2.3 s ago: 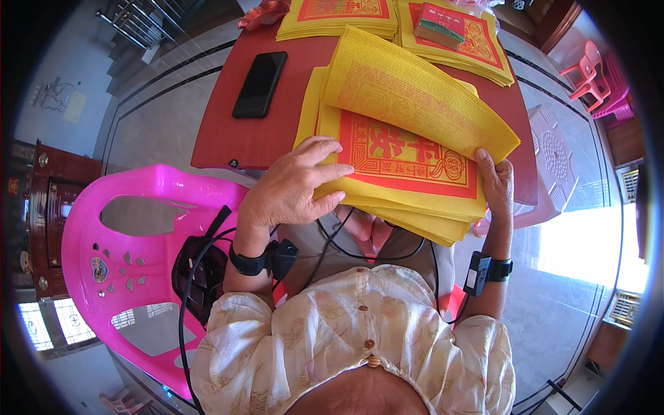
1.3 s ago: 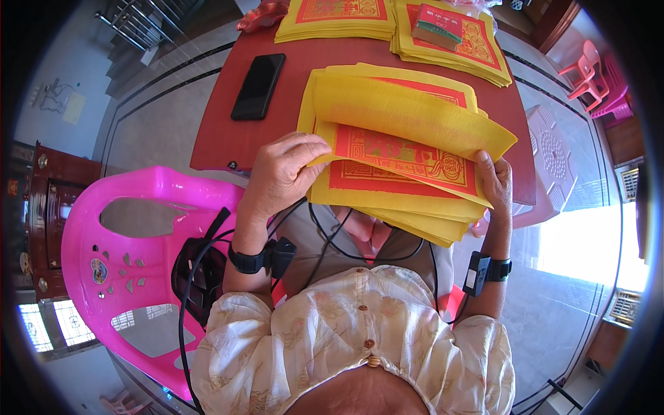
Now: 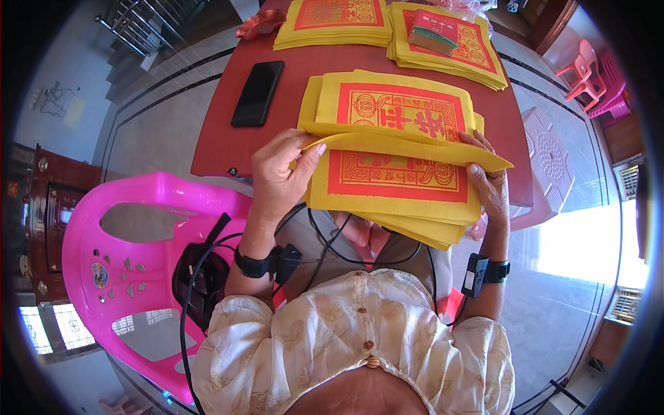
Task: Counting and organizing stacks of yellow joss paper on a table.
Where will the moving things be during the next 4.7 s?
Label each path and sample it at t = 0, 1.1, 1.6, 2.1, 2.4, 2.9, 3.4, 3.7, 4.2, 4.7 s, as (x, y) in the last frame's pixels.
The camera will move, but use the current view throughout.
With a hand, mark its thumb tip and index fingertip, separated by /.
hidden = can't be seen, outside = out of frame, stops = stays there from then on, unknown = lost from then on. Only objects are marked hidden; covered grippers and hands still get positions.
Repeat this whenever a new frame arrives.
bunch of yellow joss paper sheets: (403, 136) (412, 101) (411, 104) (411, 105) (410, 105) stops
left hand: (320, 141)/(319, 132) (340, 205)/(344, 172) (340, 212)/(345, 176) (338, 210)/(345, 176) stops
right hand: (465, 163)/(463, 141) (476, 152)/(465, 152) stops

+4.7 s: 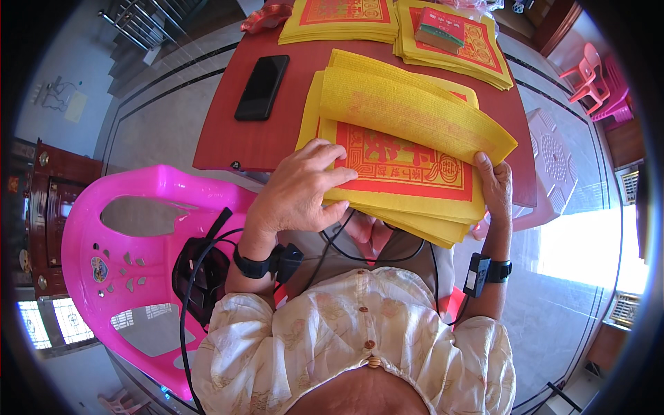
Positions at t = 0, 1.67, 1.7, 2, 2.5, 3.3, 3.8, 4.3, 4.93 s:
bunch of yellow joss paper sheets: (415, 107) (415, 108) (415, 108) (415, 110) (411, 128) (409, 134) (406, 129) (416, 103) (415, 103)
yellow joss paper sheet with red print: (399, 167) (401, 167) (401, 167) (401, 167) (400, 170) (406, 154) (406, 148) hidden hidden
left hand: (341, 201)/(351, 173) (344, 187)/(346, 182) (344, 186)/(346, 181) (345, 184)/(347, 172) (331, 169)/(331, 159) (327, 144)/(324, 139) (325, 142)/(324, 139) (307, 136)/(305, 126) (348, 208)/(356, 176)
right hand: (479, 151)/(470, 151) (478, 151)/(470, 152) (478, 151)/(470, 152) (478, 151)/(470, 152) (480, 155)/(470, 152) (503, 154)/(481, 136) (489, 157)/(475, 133) (480, 152)/(468, 152) (480, 151)/(469, 152)

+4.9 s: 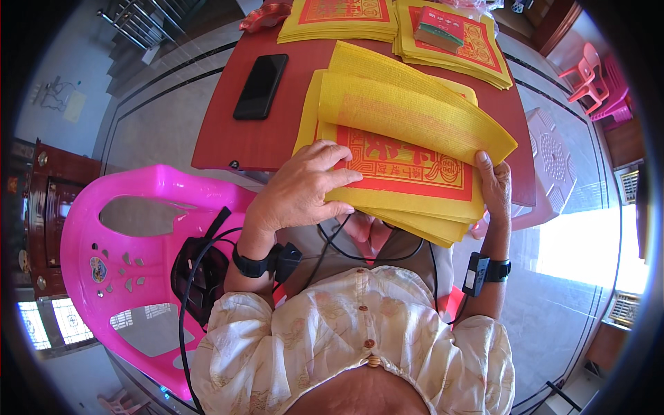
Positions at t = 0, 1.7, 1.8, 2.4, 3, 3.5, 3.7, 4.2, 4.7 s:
bunch of yellow joss paper sheets: (415, 102) (413, 108) (413, 108) (414, 112) (405, 135) (406, 137) (406, 140) (406, 138) (408, 125)
yellow joss paper sheet with red print: (400, 166) (401, 169) (402, 169) (402, 170) (403, 171) (406, 169) (408, 163) (410, 153) (410, 149)
left hand: (348, 207)/(357, 174) (353, 194)/(355, 174) (353, 194)/(355, 174) (350, 193)/(354, 172) (348, 178)/(348, 167) (347, 170)/(344, 160) (346, 160)/(340, 154) (342, 150)/(338, 145) (338, 146)/(336, 139)
right hand: (480, 150)/(469, 151) (480, 151)/(470, 151) (480, 151)/(470, 151) (478, 152)/(469, 151) (484, 152)/(471, 152) (488, 152)/(474, 148) (498, 152)/(475, 147) (515, 162)/(475, 132) (479, 156)/(471, 141)

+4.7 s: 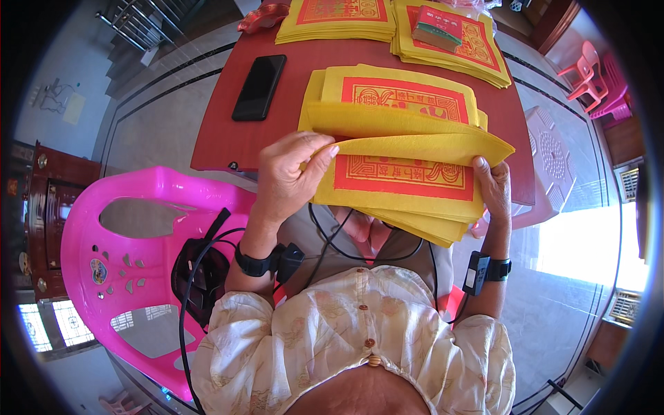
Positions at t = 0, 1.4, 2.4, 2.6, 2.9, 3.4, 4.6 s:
left hand: (337, 146)/(334, 139) (348, 206)/(356, 174) (344, 202)/(359, 172) (343, 202)/(359, 172) (341, 201)/(358, 173) (340, 199)/(358, 174) (345, 191)/(355, 164)
right hand: (478, 155)/(470, 140) (478, 149)/(467, 153) stops

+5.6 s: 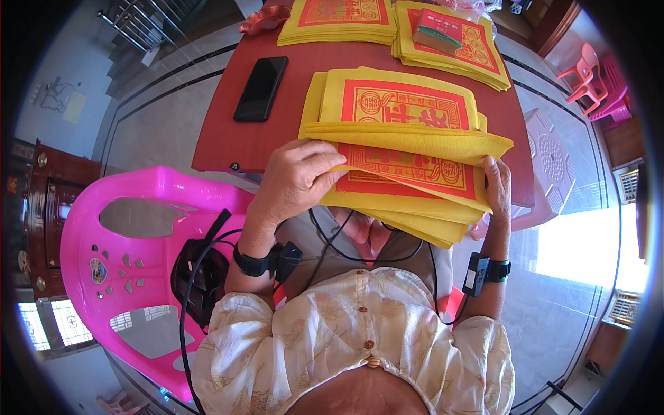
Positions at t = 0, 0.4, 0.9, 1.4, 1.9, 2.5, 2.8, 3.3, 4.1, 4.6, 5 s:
bunch of yellow joss paper sheets: (405, 138) (406, 139) (404, 133) (408, 119) (411, 115) (409, 125) (410, 130) stops
yellow joss paper sheet with red print: (403, 170) (408, 164) (408, 151) (406, 141) hidden hidden hidden hidden hidden hidden hidden
left hand: (341, 169)/(341, 157) (340, 151)/(335, 145) (336, 145)/(333, 141) (322, 136)/(321, 125) (352, 191)/(353, 168) (350, 209)/(358, 177) (351, 207)/(358, 176) (348, 207)/(361, 176) (349, 200)/(359, 175) (355, 189)/(357, 175) (353, 190)/(356, 173)
right hand: (487, 154)/(474, 149) (500, 152)/(477, 137) (513, 165)/(472, 137) (476, 157)/(467, 151) stops

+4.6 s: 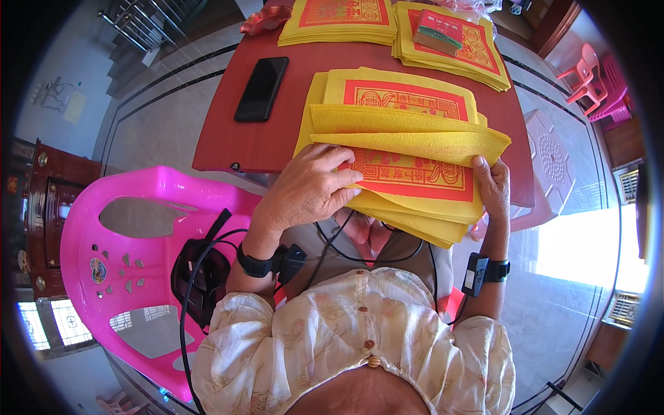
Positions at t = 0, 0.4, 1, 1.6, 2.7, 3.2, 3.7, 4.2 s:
yellow joss paper sheet with red print: (403, 175) (402, 175) (402, 176) (402, 176) (402, 176) (405, 170) (409, 152) (404, 143)
left hand: (356, 190)/(357, 175) (354, 191)/(357, 173) (352, 190)/(357, 173) (353, 189)/(357, 172) (352, 187)/(357, 171) (348, 170)/(347, 159) (345, 148)/(342, 140) (327, 136)/(323, 119)
right hand: (475, 154)/(467, 155) (476, 154)/(468, 152) (476, 154)/(467, 153) (476, 154)/(469, 150) (477, 155)/(468, 150) (488, 155)/(476, 140) (521, 172)/(473, 139) (475, 158)/(468, 144)

